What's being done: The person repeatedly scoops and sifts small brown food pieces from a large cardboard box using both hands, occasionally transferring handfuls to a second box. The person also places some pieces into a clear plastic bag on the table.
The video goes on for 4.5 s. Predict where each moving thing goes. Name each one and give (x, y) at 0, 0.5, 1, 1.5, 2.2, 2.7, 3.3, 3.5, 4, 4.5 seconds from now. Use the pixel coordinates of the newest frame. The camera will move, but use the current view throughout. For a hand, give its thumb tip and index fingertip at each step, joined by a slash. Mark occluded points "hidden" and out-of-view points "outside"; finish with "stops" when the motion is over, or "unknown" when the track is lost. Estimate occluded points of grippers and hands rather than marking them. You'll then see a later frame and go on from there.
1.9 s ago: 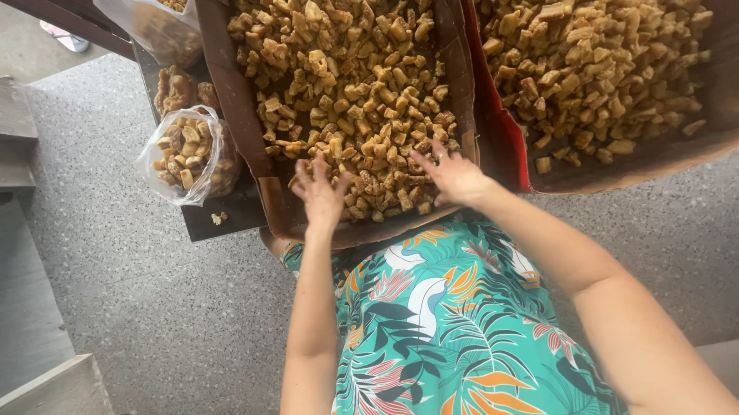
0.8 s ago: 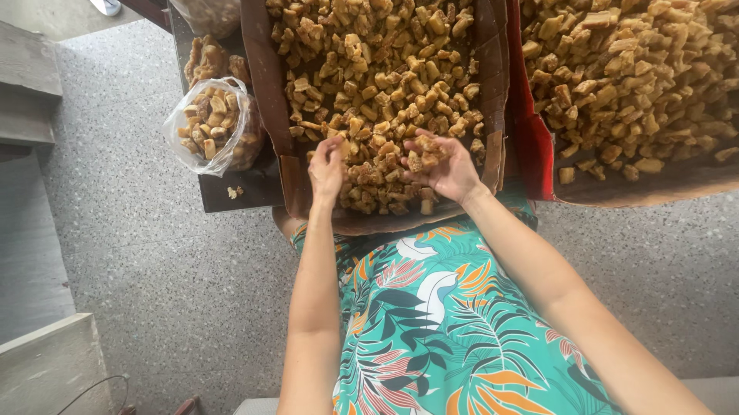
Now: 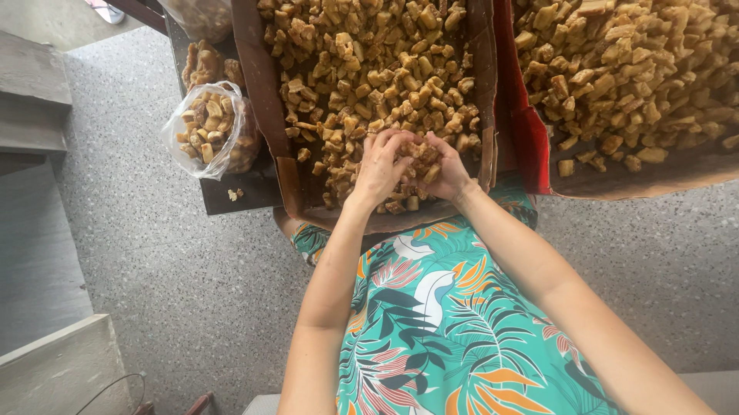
handful of brown food pieces: (419, 163) (416, 165) (429, 155) (459, 140) (475, 128) (473, 127) (469, 127) (471, 127) (474, 132) (480, 129)
single golden food piece: hidden hidden hidden hidden hidden (411, 120) (399, 124) (389, 126) (184, 130) hidden
left hand: (408, 160)/(411, 137) (400, 159)/(405, 141) (396, 150)/(390, 132) (369, 130)/(372, 115) (397, 135)/(399, 120) (404, 121)/(408, 120) (396, 130)/(397, 121) (389, 132)/(385, 120) (195, 128)/(181, 117) (219, 116)/(216, 103)
right hand: (431, 132)/(405, 137) (418, 144)/(410, 146) (449, 123)/(423, 129) (467, 119)/(456, 116) (506, 100)/(475, 94) (509, 99)/(473, 96) (508, 98)/(469, 93) (506, 98)/(468, 95) (510, 103)/(474, 100) (520, 102)/(483, 98)

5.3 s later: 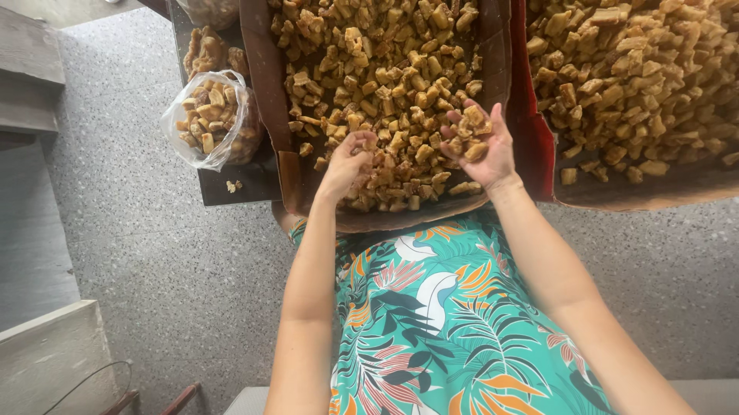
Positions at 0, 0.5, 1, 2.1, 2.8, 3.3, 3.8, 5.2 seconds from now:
handful of brown food pieces: (469, 135) (432, 150) (433, 146) (433, 154) (436, 153) (431, 152) (427, 156) (436, 149)
left hand: (369, 156)/(373, 136) (423, 149)/(432, 118) (341, 177)/(341, 151) (417, 154)/(426, 132) (425, 156)/(425, 138) (397, 139)/(410, 125) (415, 149)/(414, 128) (396, 165)/(382, 132)
right hand: (502, 105)/(468, 103) (455, 119)/(418, 123) (446, 125)/(431, 116) (455, 122)/(421, 121) (452, 123)/(417, 119) (450, 124)/(422, 123) (440, 131)/(412, 132) (452, 123)/(432, 117)

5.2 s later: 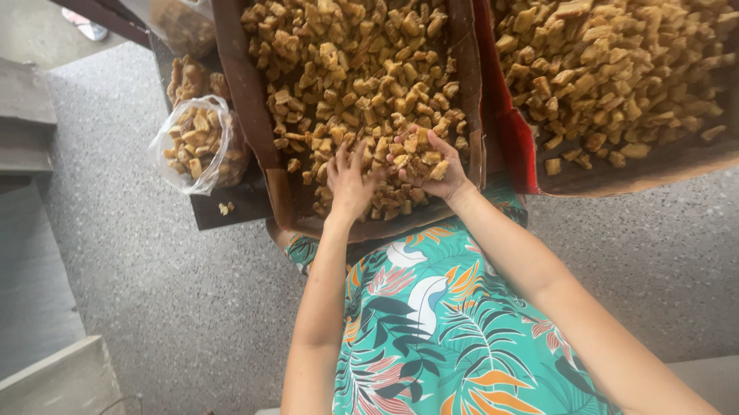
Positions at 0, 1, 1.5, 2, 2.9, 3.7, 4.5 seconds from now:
left hand: (383, 175)/(366, 144) (398, 196)/(373, 157) (397, 204)/(374, 163) (393, 202)/(371, 162) (389, 193)/(368, 159) (384, 182)/(376, 162) (382, 184)/(370, 163)
right hand: (432, 130)/(412, 125) (569, 73)/(649, 6) outside outside (592, 104)/(618, 80) (546, 101)/(544, 86) (439, 154)/(433, 117)

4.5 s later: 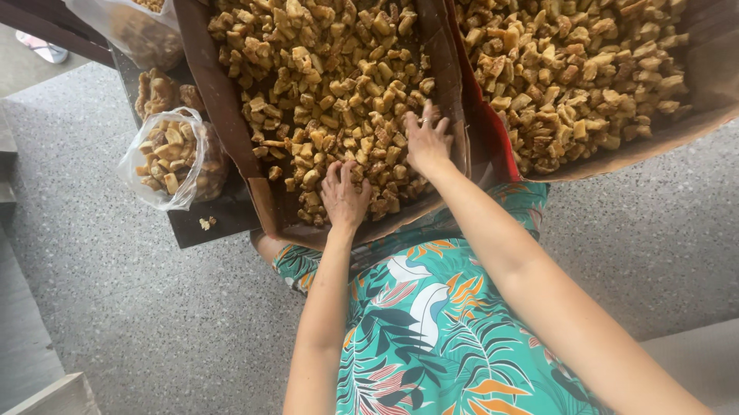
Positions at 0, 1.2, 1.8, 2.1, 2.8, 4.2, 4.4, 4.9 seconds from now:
handful of brown food pieces: hidden (420, 92) (420, 111) (404, 128) (382, 155) (396, 158) stops
left hand: (366, 184)/(352, 163) (447, 179)/(452, 162) (438, 181)/(446, 166) (381, 158)/(388, 147) (373, 167)/(370, 147) (382, 152)/(386, 137) (379, 145)/(382, 132) (328, 138)/(358, 134)
right hand: (420, 151)/(410, 115) (421, 115)/(405, 82) (441, 90)/(415, 84) (432, 96)/(397, 100) (386, 160)/(368, 118) (417, 122)/(379, 131) stops

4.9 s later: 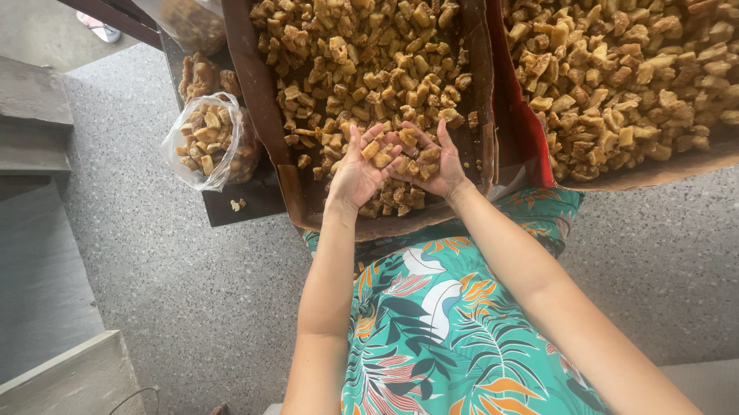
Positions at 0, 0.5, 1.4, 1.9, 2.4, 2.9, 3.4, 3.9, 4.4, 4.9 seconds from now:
handful of brown food pieces: (417, 156) (421, 149) (420, 153) (417, 151) (430, 141) (429, 144) (423, 154) (420, 150) (429, 138) (677, 14)
left hand: (353, 129)/(382, 128) (372, 127)/(370, 110) (398, 150)/(410, 132) (380, 146)/(398, 125) (384, 164)/(387, 142) (382, 160)/(386, 143) (411, 149)/(421, 126) (400, 143)/(406, 126) (337, 162)/(329, 145) (336, 168)/(318, 154)
right hand: (447, 120)/(403, 125) (446, 119)/(421, 117) (448, 117)/(412, 117) (439, 123)/(414, 119) (454, 116)/(434, 112) (458, 115)/(428, 112) (444, 119)/(410, 115) (443, 121)/(414, 115) (464, 110)/(431, 105) outside

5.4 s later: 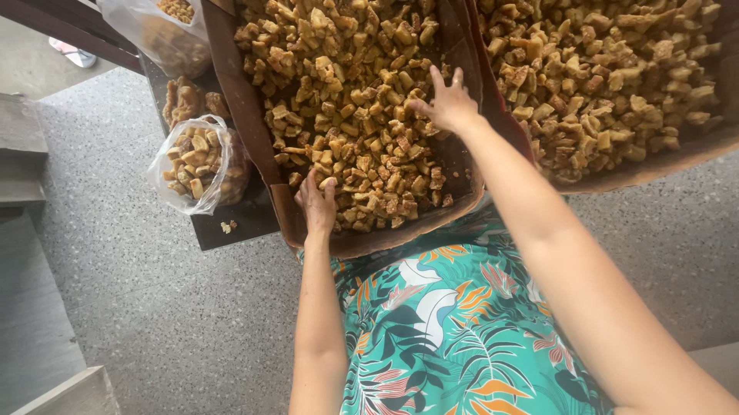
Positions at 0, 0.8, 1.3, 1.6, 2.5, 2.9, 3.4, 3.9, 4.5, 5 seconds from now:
handful of brown food pieces: hidden (384, 144) (407, 137) (421, 138) (417, 163) (412, 164) (411, 162) (410, 163) (427, 150) (624, 71)
left hand: (332, 182)/(313, 169) (342, 172)/(334, 154) (408, 142)/(406, 124) (419, 129)/(424, 114) (335, 170)/(334, 156) (372, 179)/(361, 153) (346, 178)/(344, 161) (384, 164)/(391, 150) (312, 194)/(305, 181) (333, 168)/(308, 142)
right hand: (409, 103)/(435, 61) (374, 146)/(370, 133) (413, 128)/(398, 112) (443, 109)/(417, 114) (427, 135)/(408, 131) (427, 140)/(406, 132) (428, 137)/(401, 132) (428, 136)/(402, 134) (448, 119)/(428, 120) (658, 4)/outside

